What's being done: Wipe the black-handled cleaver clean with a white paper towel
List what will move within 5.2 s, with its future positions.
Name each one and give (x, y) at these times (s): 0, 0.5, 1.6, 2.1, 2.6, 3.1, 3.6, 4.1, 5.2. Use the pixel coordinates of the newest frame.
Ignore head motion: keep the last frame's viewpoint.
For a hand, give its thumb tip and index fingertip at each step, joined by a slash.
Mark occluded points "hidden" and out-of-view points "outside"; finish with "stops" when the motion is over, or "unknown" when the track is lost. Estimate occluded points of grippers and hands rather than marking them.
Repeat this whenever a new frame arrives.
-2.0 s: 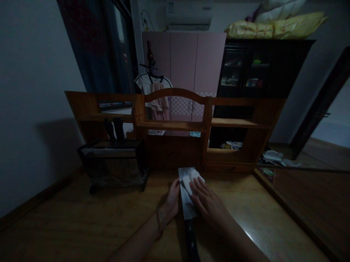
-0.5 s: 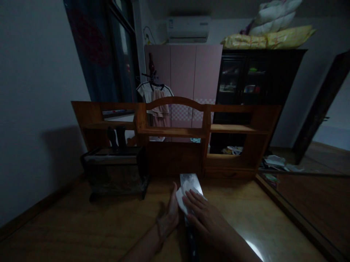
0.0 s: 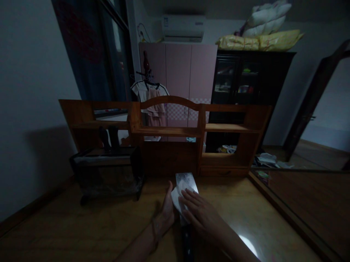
black-handled cleaver: (185, 213) (186, 213) (191, 217) (190, 216) (193, 222) (193, 220) (193, 219) (193, 219) (184, 212)
white paper towel: (181, 196) (191, 186) (196, 180) (197, 185) (203, 186) (200, 188) (202, 191) (200, 184) (185, 192)
left hand: (174, 182)/(187, 186) (176, 183)/(189, 185) (185, 188)/(195, 192) (185, 187)/(194, 190) (187, 192)/(196, 198) (190, 200)/(194, 191) (189, 200)/(193, 187) (188, 201)/(192, 188) (179, 182)/(190, 184)
right hand: (187, 214)/(179, 198) (194, 200)/(190, 187) (200, 187)/(198, 177) (201, 189)/(199, 179) (204, 187)/(202, 188) (202, 190)/(201, 191) (203, 188)/(202, 194) (202, 185)/(199, 182) (188, 207)/(185, 190)

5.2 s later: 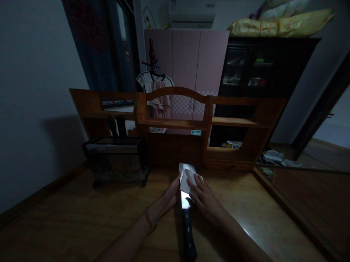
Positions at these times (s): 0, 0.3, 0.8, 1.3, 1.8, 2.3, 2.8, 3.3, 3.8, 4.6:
white paper towel: (189, 182) (189, 182) (189, 182) (189, 183) (188, 184) (184, 189) (183, 191) (194, 186) (184, 189) (186, 193)
left hand: (183, 172)/(194, 175) (184, 173)/(194, 175) (184, 173)/(194, 176) (184, 173)/(195, 177) (182, 172)/(193, 176) (181, 172)/(193, 178) (180, 173)/(192, 180) (182, 171)/(195, 176) (180, 173)/(192, 180) (181, 174)/(193, 182)

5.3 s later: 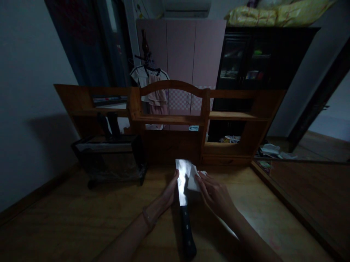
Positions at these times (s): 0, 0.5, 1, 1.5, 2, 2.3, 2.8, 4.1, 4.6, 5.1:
white paper towel: (195, 180) (187, 184) (185, 187) (194, 184) (183, 194) (195, 197) (182, 194) (183, 193) (189, 202) (203, 190)
right hand: (200, 183)/(194, 176) (193, 198)/(184, 183) (191, 200)/(181, 188) (200, 193)/(188, 183) (189, 203)/(178, 189) (198, 193)/(189, 194) (188, 200)/(177, 189) (186, 204)/(177, 195) (193, 203)/(182, 203) (206, 184)/(200, 189)

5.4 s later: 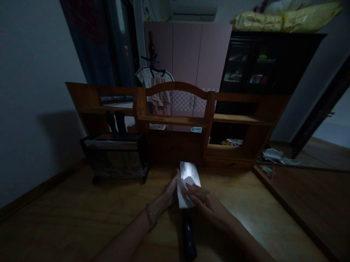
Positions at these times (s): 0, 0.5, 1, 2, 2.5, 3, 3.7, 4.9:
black-handled cleaver: (188, 199) (188, 198) (191, 202) (193, 204) (194, 208) stops
white paper towel: (185, 192) (187, 186) (195, 174) (197, 182) (193, 178) (198, 177) (201, 177) (200, 173)
left hand: (182, 171)/(192, 181) (180, 169)/(194, 174) (185, 171)/(199, 175) (185, 173)/(200, 176) (192, 186)/(199, 186) (192, 186)/(198, 180) (194, 190)/(200, 177) (194, 198)/(200, 175)
right hand: (193, 199)/(183, 190) (189, 200)/(186, 180) (193, 190)/(196, 171) (197, 188)/(197, 176) (190, 193)/(189, 174) (193, 189)/(195, 171) (195, 189)/(199, 171) (196, 183)/(198, 167)

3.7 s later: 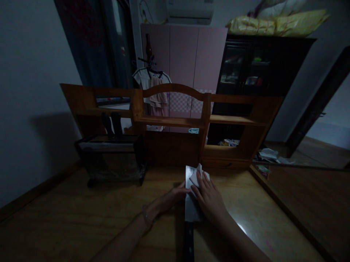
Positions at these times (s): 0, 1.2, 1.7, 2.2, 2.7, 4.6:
black-handled cleaver: (192, 209) (192, 209) (192, 207) (187, 201) stops
white paper towel: (198, 178) (197, 174) (202, 172) (186, 183) (194, 182) (187, 185)
left hand: (191, 191)/(197, 178) (191, 199)/(197, 176) (192, 197)/(197, 177) (183, 175)/(193, 178) stops
right hand: (193, 190)/(196, 172) (193, 184)/(195, 168) (198, 183)/(200, 168) (187, 196)/(185, 177) (191, 191)/(192, 174) (185, 201)/(185, 179)

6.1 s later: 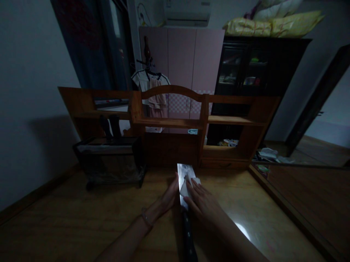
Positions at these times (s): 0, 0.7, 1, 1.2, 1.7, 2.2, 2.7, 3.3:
white paper towel: (189, 187) (190, 183) (182, 193) (183, 191) (198, 182) (182, 192) (191, 188) (181, 192)
right hand: (186, 200)/(185, 182) (190, 196)/(190, 177) (182, 208)/(180, 184) (184, 206)/(182, 183) (189, 196)/(192, 181) (182, 208)/(181, 184) (185, 203)/(186, 182) (182, 208)/(182, 183)

